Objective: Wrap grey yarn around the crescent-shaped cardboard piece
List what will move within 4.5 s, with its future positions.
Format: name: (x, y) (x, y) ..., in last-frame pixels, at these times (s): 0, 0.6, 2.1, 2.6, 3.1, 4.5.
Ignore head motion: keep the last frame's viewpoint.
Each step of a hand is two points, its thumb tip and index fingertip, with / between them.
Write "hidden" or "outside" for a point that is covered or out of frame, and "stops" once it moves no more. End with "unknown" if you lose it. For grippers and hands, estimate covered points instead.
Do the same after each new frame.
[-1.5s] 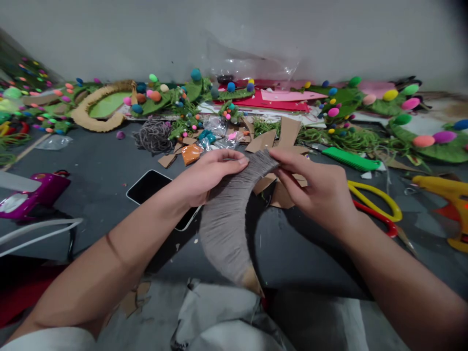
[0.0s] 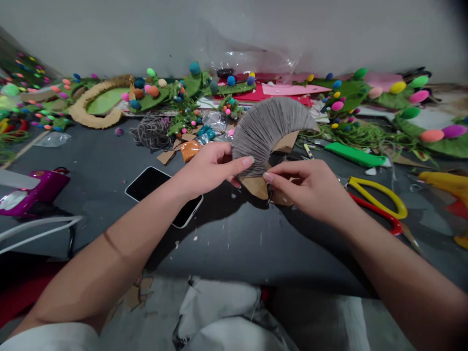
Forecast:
yarn-wrapped cardboard crescent: (263, 129) (275, 105) (254, 95) (265, 83) (266, 90) (258, 101)
yellow hot glue gun: (453, 189) (453, 189) (453, 189) hidden hidden (326, 200)
left hand: (261, 162)/(247, 170) (257, 174)/(252, 162) (256, 160)/(246, 147) (258, 166)/(251, 147) (261, 168)/(255, 149) (261, 168)/(253, 156)
right hand: (266, 178)/(266, 186) (265, 177)/(267, 182) (322, 231)/(317, 231) unknown

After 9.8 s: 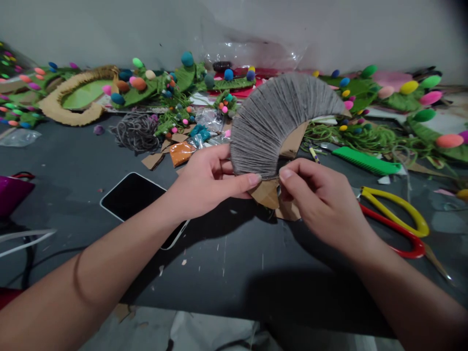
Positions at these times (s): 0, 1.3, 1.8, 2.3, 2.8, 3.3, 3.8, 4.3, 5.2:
yarn-wrapped cardboard crescent: (269, 111) (267, 114) (267, 115) (268, 115) (261, 116) (268, 114) (262, 103) (247, 89) (252, 112)
left hand: (265, 181)/(259, 166) (264, 179)/(257, 164) (263, 179)/(257, 164) (263, 176)/(256, 164) (258, 171)/(253, 161) (263, 176)/(255, 165) (253, 167)/(244, 153) (254, 169)/(238, 147) (242, 172)/(241, 160)
right hand: (283, 172)/(284, 191) (279, 173)/(282, 192) (277, 170)/(285, 197) (276, 178)/(277, 182) (277, 174)/(275, 176) (265, 186)/(258, 180) (278, 168)/(270, 167) (278, 165)/(274, 155) (260, 182)/(252, 163)

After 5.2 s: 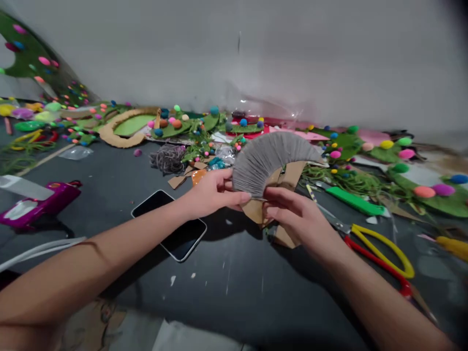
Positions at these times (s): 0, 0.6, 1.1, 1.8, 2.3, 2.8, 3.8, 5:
yarn-wrapped cardboard crescent: (260, 158) (253, 172) stops
left hand: (251, 200)/(249, 190) (244, 214)/(247, 203) (245, 215)/(247, 206) (245, 217)/(247, 206) (243, 219)/(245, 207) (244, 220)/(243, 208) (243, 220)/(243, 206) (243, 217)/(243, 203)
right hand: (264, 209)/(258, 193) (252, 218)/(251, 208) (249, 216)/(254, 212) (249, 225)/(255, 214) (248, 226)/(256, 215) (246, 223)/(255, 216) (249, 221)/(252, 209) (252, 213)/(259, 211)

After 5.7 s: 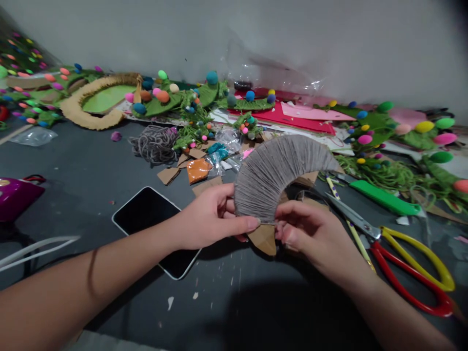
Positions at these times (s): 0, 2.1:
yarn-wrapped cardboard crescent: (269, 166) (287, 219)
left hand: (264, 226)/(258, 210) (244, 200)/(244, 192)
right hand: (267, 237)/(273, 222) (295, 214)/(317, 251)

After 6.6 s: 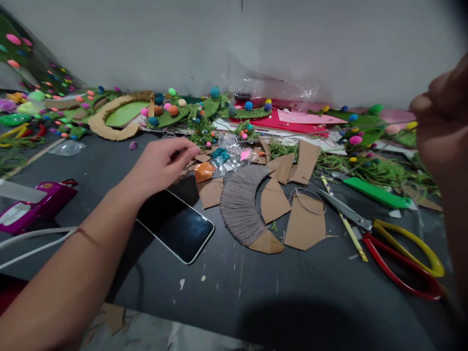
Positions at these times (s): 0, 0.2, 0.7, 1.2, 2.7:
loose grey yarn: (179, 166) (177, 152) (175, 151) (175, 143) (193, 150)
left hand: (198, 152)/(200, 157) (174, 146)/(176, 147) (168, 144)/(165, 148) (221, 163)/(222, 167) (241, 168)/(238, 174)

